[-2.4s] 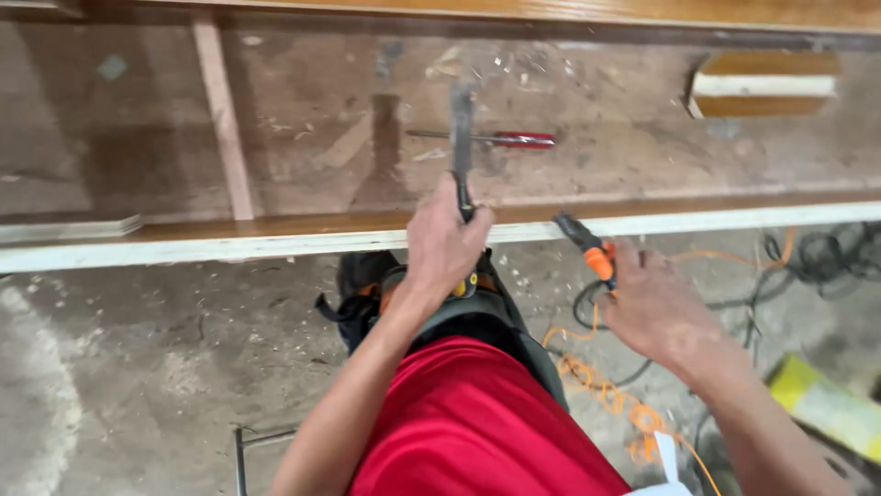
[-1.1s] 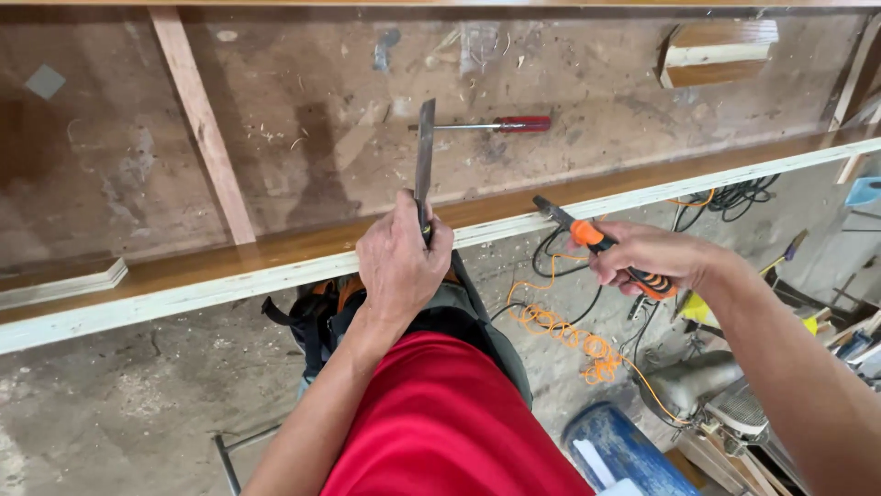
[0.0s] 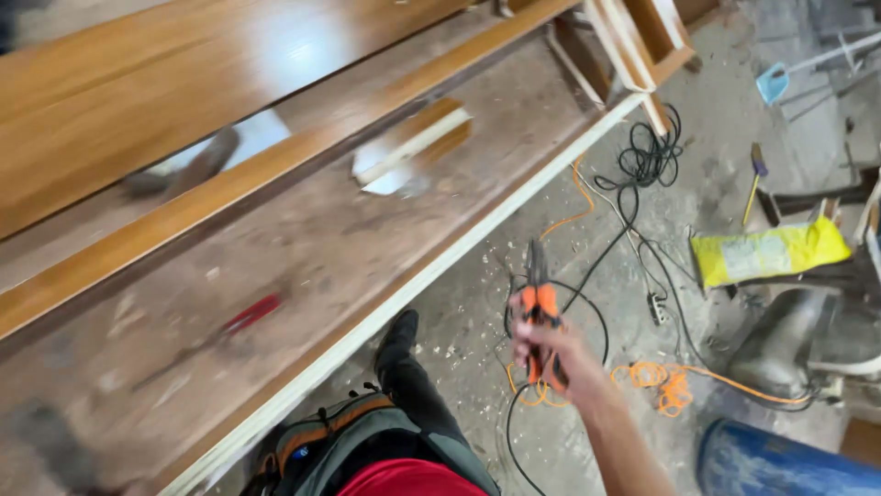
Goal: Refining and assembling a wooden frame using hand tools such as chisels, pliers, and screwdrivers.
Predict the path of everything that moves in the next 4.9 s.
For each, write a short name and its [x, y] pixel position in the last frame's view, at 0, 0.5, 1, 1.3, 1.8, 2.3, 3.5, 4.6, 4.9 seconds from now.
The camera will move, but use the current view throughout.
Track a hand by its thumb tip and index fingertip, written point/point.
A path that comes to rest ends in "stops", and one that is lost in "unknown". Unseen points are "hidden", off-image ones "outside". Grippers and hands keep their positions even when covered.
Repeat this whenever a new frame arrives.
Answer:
wide chisel with black and yellow handle: hidden [479, 212] [593, 118] [592, 120] [591, 119] [510, 142] [473, 220] [522, 247] [530, 239]
orange and black pliers: [540, 309] [598, 331] [631, 238] [625, 231] [621, 218] [611, 122] [626, 85] [606, 102] [604, 113]
left hand: [171, 424]/[157, 436] [497, 225]/[479, 230] [607, 148]/[587, 132] [596, 147]/[586, 123] [598, 139]/[591, 124] [533, 146]/[521, 144] [500, 197]/[493, 212] [530, 213]/[512, 236] [542, 200]/[520, 232]
right hand: [523, 330]/[514, 303] [595, 333]/[581, 327] [631, 245]/[615, 238] [629, 236]/[609, 232] [627, 229]/[609, 224] [614, 136]/[589, 127] [639, 94]/[633, 97] [624, 104]/[626, 82] [625, 116]/[627, 98]

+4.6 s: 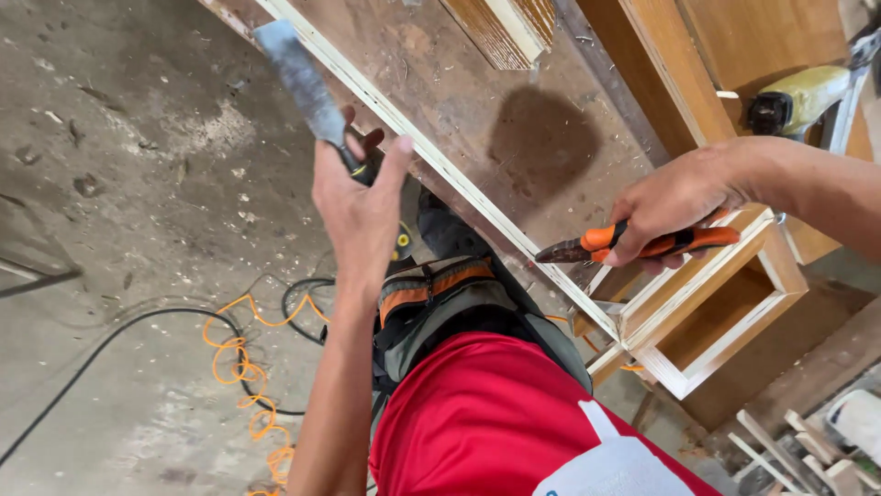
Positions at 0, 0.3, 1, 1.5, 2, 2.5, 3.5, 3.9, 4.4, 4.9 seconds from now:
wide chisel with black and yellow handle: [340, 142] [354, 146] [340, 158] [334, 178] [330, 156] [354, 109] [373, 96] stops
orange and black pliers: [617, 244] [599, 242] [581, 232] [564, 231] [581, 269] [543, 274] [542, 262] [570, 270] [520, 249] [528, 255]
left hand: [404, 142]/[357, 124] [429, 148]/[361, 123] [394, 157]/[363, 158] [387, 169]/[356, 177] [390, 151]/[355, 158] [420, 116]/[378, 115] [418, 100]/[389, 61] [425, 104]/[394, 72] [422, 98]/[392, 74] [421, 99]/[393, 66]
right hand: [621, 268]/[654, 265] [604, 272]/[632, 268] [622, 228]/[596, 214] [587, 234]/[556, 218] [581, 298]/[566, 244] [541, 313]/[575, 251] [525, 295]/[560, 251] [555, 294]/[572, 255] [506, 287]/[560, 239] [516, 281]/[553, 278]

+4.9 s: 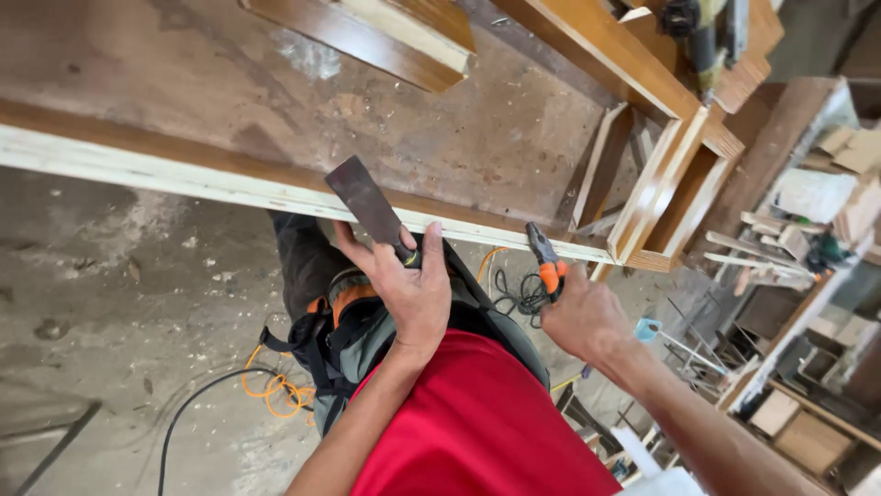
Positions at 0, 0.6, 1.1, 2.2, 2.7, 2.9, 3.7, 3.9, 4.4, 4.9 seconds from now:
orange and black pliers: [551, 277] [573, 261] [539, 275] [538, 270] [539, 271] [539, 273] [562, 272] [589, 232] [540, 277] [544, 281]
left hand: [435, 227]/[396, 211] [432, 225]/[387, 204] [431, 223]/[377, 196] [429, 221]/[367, 194] [429, 220]/[372, 194] [426, 222]/[394, 208] [429, 226]/[367, 197] [424, 222]/[343, 204] [421, 224]/[364, 200] [427, 227]/[373, 197]
right hand: [556, 306]/[578, 284] [579, 291]/[592, 258] [544, 306]/[560, 273] [538, 305]/[556, 272] [543, 299]/[562, 284] [537, 301]/[557, 290] [560, 311]/[559, 300] [585, 273]/[573, 258] [536, 312]/[569, 257] [536, 310]/[546, 292]

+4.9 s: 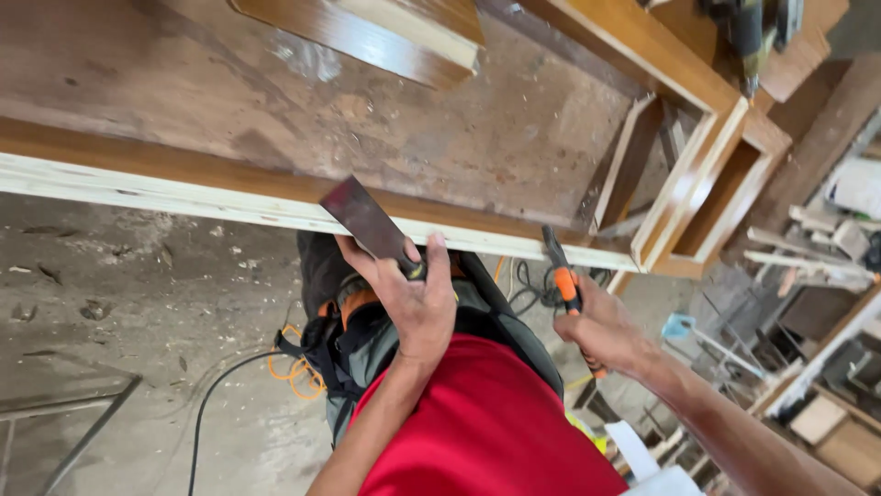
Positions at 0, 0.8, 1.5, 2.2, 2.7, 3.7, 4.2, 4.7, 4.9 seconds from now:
wide chisel with black and yellow handle: [399, 256] [382, 263] [524, 242] [659, 307] [672, 298] [640, 303] [615, 309] [624, 308] [607, 301]
orange and black pliers: [567, 288] [586, 181] [547, 150] stops
left hand: [438, 238]/[379, 208] [418, 255]/[364, 228] [557, 275]/[551, 254] [594, 297]/[604, 266] [573, 300]/[584, 266] [485, 307]/[445, 293] [495, 291]/[459, 267] stops
right hand: [558, 318]/[570, 297] [574, 214]/[573, 160] [528, 285]/[507, 242] [675, 328]/[667, 297] [685, 321]/[675, 296] [653, 321]/[639, 301] [632, 325]/[621, 307] [636, 325]/[625, 305] [625, 318]/[612, 297]

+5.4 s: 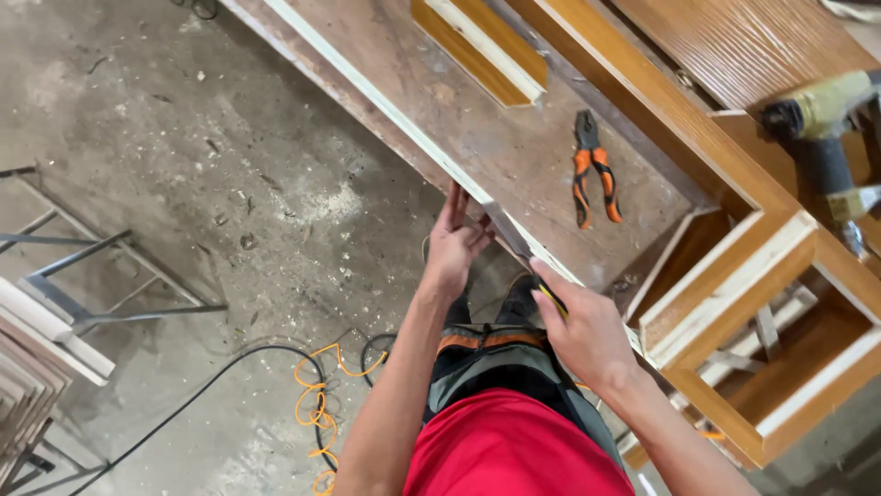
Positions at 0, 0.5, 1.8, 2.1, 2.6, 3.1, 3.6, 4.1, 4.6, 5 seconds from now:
wide chisel with black and yellow handle: [530, 262] [459, 175] [286, 2] outside outside outside outside outside outside outside
left hand: [478, 233]/[456, 180] [453, 197]/[435, 148] [342, 90]/[331, 51] [269, 38]/outside outside outside outside outside outside outside
right hand: [534, 293]/[531, 257] [467, 207]/[467, 177] [293, 25]/outside [255, 8]/outside outside outside outside outside outside outside

